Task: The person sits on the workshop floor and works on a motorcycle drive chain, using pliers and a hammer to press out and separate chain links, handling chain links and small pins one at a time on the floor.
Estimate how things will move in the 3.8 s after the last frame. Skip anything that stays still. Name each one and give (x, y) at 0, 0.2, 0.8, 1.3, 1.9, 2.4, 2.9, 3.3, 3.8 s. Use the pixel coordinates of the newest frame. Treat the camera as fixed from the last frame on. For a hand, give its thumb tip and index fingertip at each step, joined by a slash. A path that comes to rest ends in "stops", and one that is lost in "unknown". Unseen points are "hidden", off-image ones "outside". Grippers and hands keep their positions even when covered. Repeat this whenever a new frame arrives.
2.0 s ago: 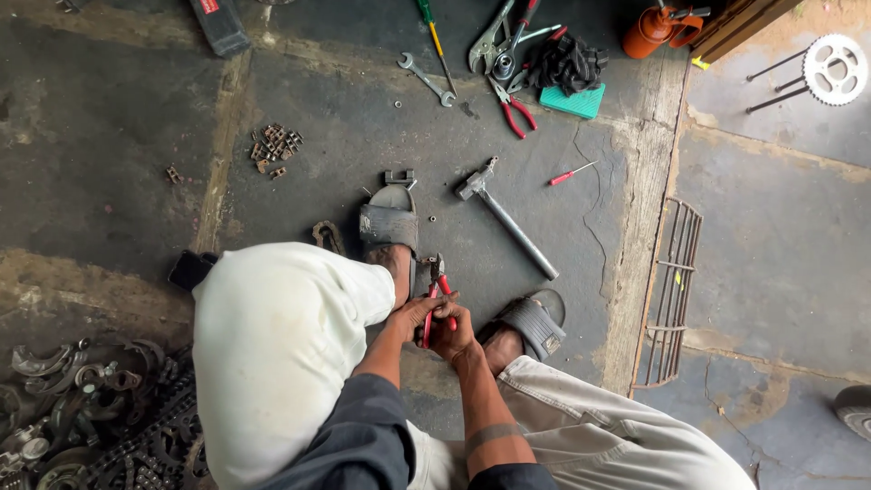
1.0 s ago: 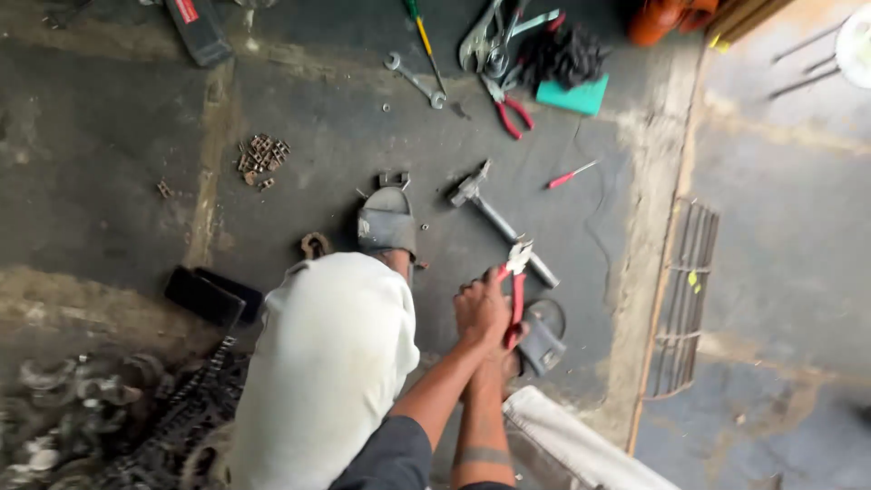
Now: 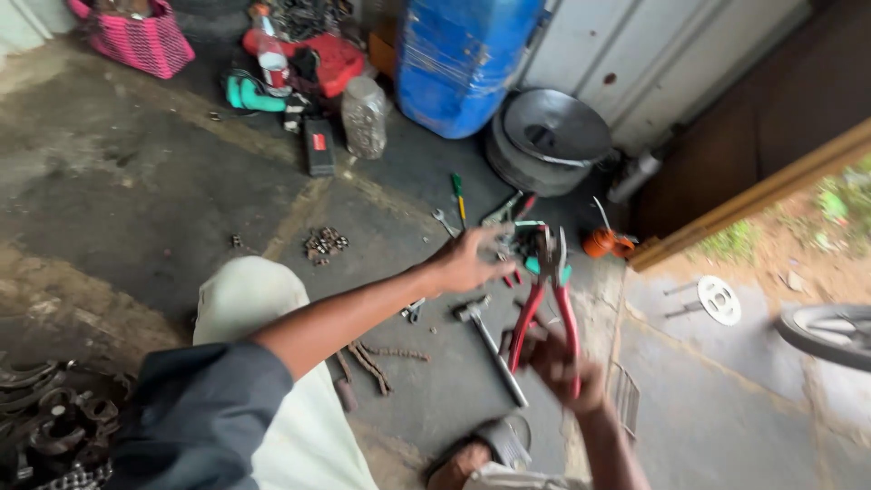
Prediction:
large red-handled combination pliers: (548, 297) (505, 331) (470, 405) (472, 396) (472, 386) (461, 396) (498, 365) (508, 375) (498, 367)
small metal chain link: hidden hidden (468, 349) (461, 332) (467, 310) (428, 289) (458, 300) (470, 308) (470, 304)
left hand: (513, 264)/(509, 223) (482, 284)/(496, 258) (446, 359)/(467, 337) (450, 343)/(462, 328) (465, 306)/(470, 306) (431, 281)/(438, 291) (451, 303)/(455, 300) (464, 318)/(470, 310) (463, 315)/(466, 309)
right hand: (560, 373)/(523, 310) (523, 412)/(483, 336) (477, 440)/(452, 417) (482, 422)/(454, 398) (487, 413)/(455, 391) (469, 411)/(446, 413) (493, 391)/(481, 382) (485, 395)/(492, 383) (497, 389)/(480, 384)

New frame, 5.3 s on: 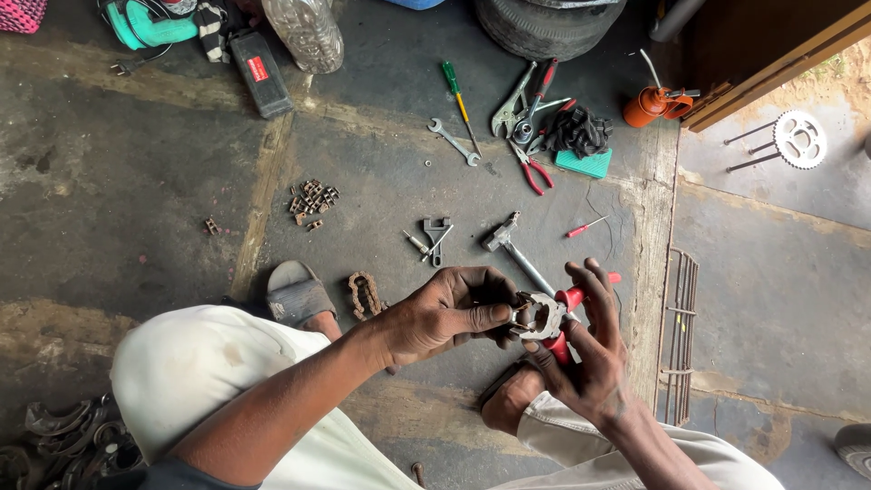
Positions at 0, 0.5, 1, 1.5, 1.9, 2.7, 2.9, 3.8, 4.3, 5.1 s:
large red-handled combination pliers: (558, 320) (557, 328) (564, 316) (585, 264) (587, 242) (571, 251) (572, 265) (567, 298) (566, 275) (574, 252)
small metal chain link: (521, 314) (532, 329) (559, 330) (600, 262) (623, 248) (597, 247) (599, 279) (592, 313) (593, 279) hidden
left hand: (504, 315)/(516, 306) (512, 332)/(522, 322) (544, 340)/(548, 324) (572, 309)/(571, 235) (530, 298)/(529, 172) (542, 306)/(542, 195) (535, 305)/(552, 209) (516, 311)/(545, 224) (514, 312)/(550, 233) (552, 281)/(525, 195)
right hand: (531, 343)/(542, 313) (544, 337)/(565, 279) (529, 328)/(563, 267) (558, 272)/(572, 223) (559, 232)/(569, 197) (517, 270)/(558, 205) (515, 292)/(560, 209) (524, 303)/(544, 244) (530, 287)/(540, 236) (505, 281)/(552, 204)

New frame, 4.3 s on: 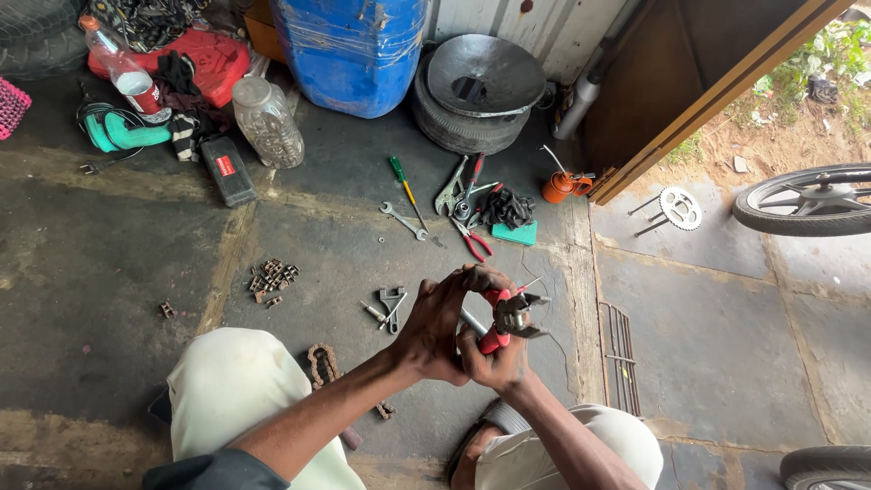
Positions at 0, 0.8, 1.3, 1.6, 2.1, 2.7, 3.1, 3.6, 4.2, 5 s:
large red-handled combination pliers: (504, 316) (505, 292) (511, 308) (500, 287) (502, 266) (465, 250) (459, 245) (495, 300) (482, 347) (464, 252)
left hand: (465, 358)/(486, 281) (493, 324)/(462, 249) (505, 316)/(471, 243) (500, 296)/(474, 234) (499, 299)/(480, 232) (475, 275)/(464, 237) (460, 301)/(448, 242) (454, 350)/(455, 285) (460, 414)/(442, 287) (446, 320)/(426, 252)
right hand: (474, 329)/(477, 282) (448, 319)/(480, 251) (443, 308)/(477, 268) (430, 304)/(470, 256) (439, 264)/(470, 243) (418, 244)/(432, 253) (414, 238)/(429, 248) (475, 281)/(482, 263) (455, 324)/(461, 299) (415, 275)/(434, 227)

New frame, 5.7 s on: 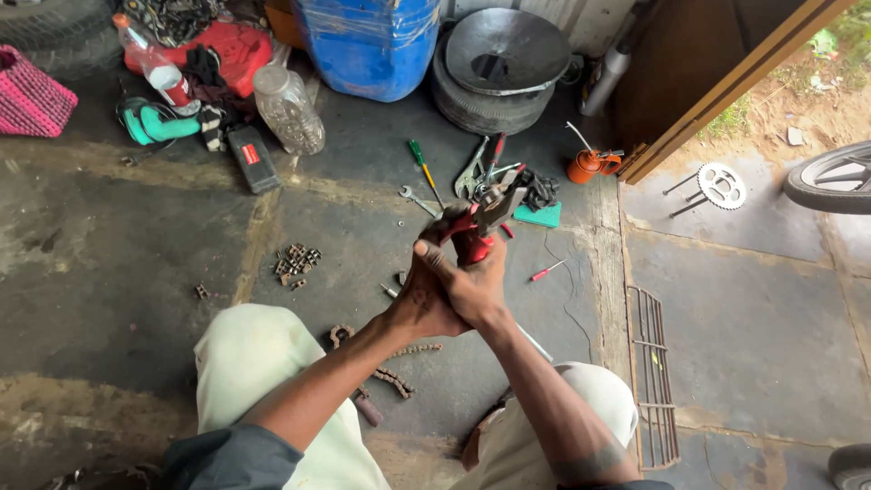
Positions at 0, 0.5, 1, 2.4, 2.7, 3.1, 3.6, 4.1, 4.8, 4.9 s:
large red-handled combination pliers: (480, 226) (500, 227) (482, 228) (503, 282) (521, 326) (501, 331) (486, 346) (473, 342) (507, 341) (507, 344)
small metal chain link: hidden hidden hidden hidden (510, 348) (493, 375) (456, 363) (459, 360) (449, 342) (444, 338)
left hand: (486, 307)/(465, 232) (501, 317)/(490, 236) (478, 302)/(467, 243) (489, 349)/(459, 226) (497, 389)/(505, 327) (477, 392)/(491, 358) (443, 373)/(458, 358) (446, 378)/(457, 363) (436, 358)/(442, 336) (432, 354)/(439, 333)
right hand: (418, 248)/(441, 226) (436, 246)/(457, 228) (420, 251)/(446, 221) (485, 265)/(496, 239) (498, 316)/(510, 279) (492, 325)/(499, 270) (476, 336)/(517, 290) (463, 362)/(499, 300) (505, 329)/(486, 321) (507, 329)/(490, 317)

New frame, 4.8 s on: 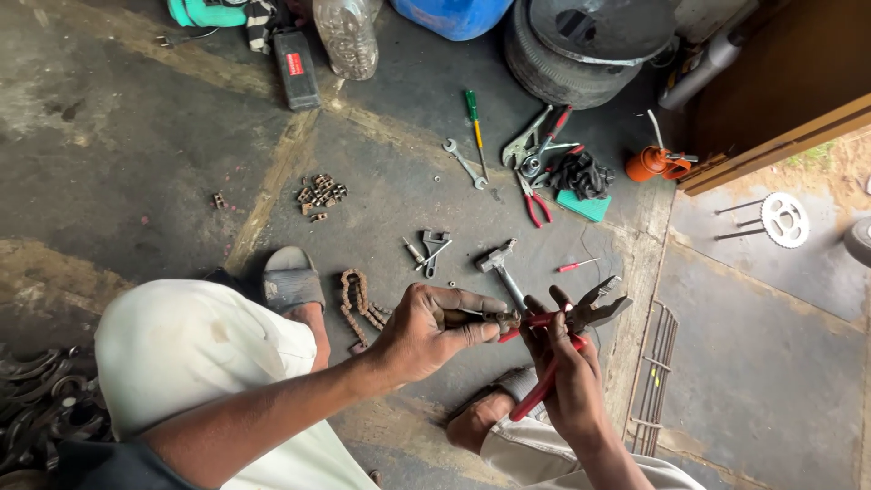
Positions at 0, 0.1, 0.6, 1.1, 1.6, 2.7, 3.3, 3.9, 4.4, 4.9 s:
large red-handled combination pliers: (565, 331) (568, 334) (562, 334) (517, 335) (525, 333) (697, 68) (486, 287) (508, 262) stops
small metal chain link: (509, 320) (502, 314) (398, 289) hidden hidden hidden hidden hidden hidden hidden
rusty drive chain length: (361, 304) (361, 304) (361, 304) (361, 304) (361, 304) (361, 304) (361, 304) (425, 214) (430, 178) (424, 177)
metal chain breaker tool: (430, 252) (430, 252) (430, 252) (430, 252) (430, 252) (430, 252) (430, 252) (430, 252) (430, 252) (474, 235)
left hand: (492, 333)/(501, 311) (488, 328)/(497, 307) (399, 283)/(401, 280) (345, 249)/(335, 239) (408, 263)/(401, 260) unknown
right hand: (563, 316)/(540, 301) (566, 317)/(546, 298) (561, 312)/(536, 307) (531, 316)/(504, 314) (523, 317)/(509, 325) (679, 97)/(687, 77) (467, 322)/(480, 320) (456, 318)/(456, 311) (462, 295)/(462, 288) (471, 259)/(467, 241)

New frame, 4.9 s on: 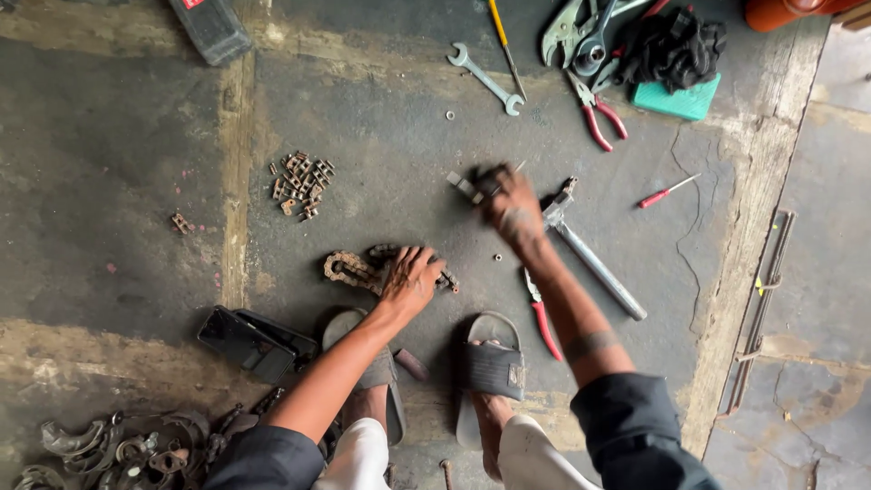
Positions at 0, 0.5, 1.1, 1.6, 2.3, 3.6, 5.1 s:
rusty drive chain length: (381, 269) (382, 271) (388, 257) (402, 252) (400, 249) (388, 258) (398, 265)
metal chain breaker tool: (486, 186) (562, 164) stops
left hand: (435, 271)/(440, 262) (436, 269)/(439, 264) (460, 237)/(447, 226) (443, 292)/(446, 277) (417, 263)/(404, 262) (444, 242)/(442, 240) (448, 253)/(449, 246)
right hand: (485, 208)/(477, 183) (492, 270)/(492, 257) (470, 239)/(473, 217) (490, 235)/(488, 225) (484, 234)/(486, 226) (482, 242)/(486, 235) (565, 261)/(579, 245)

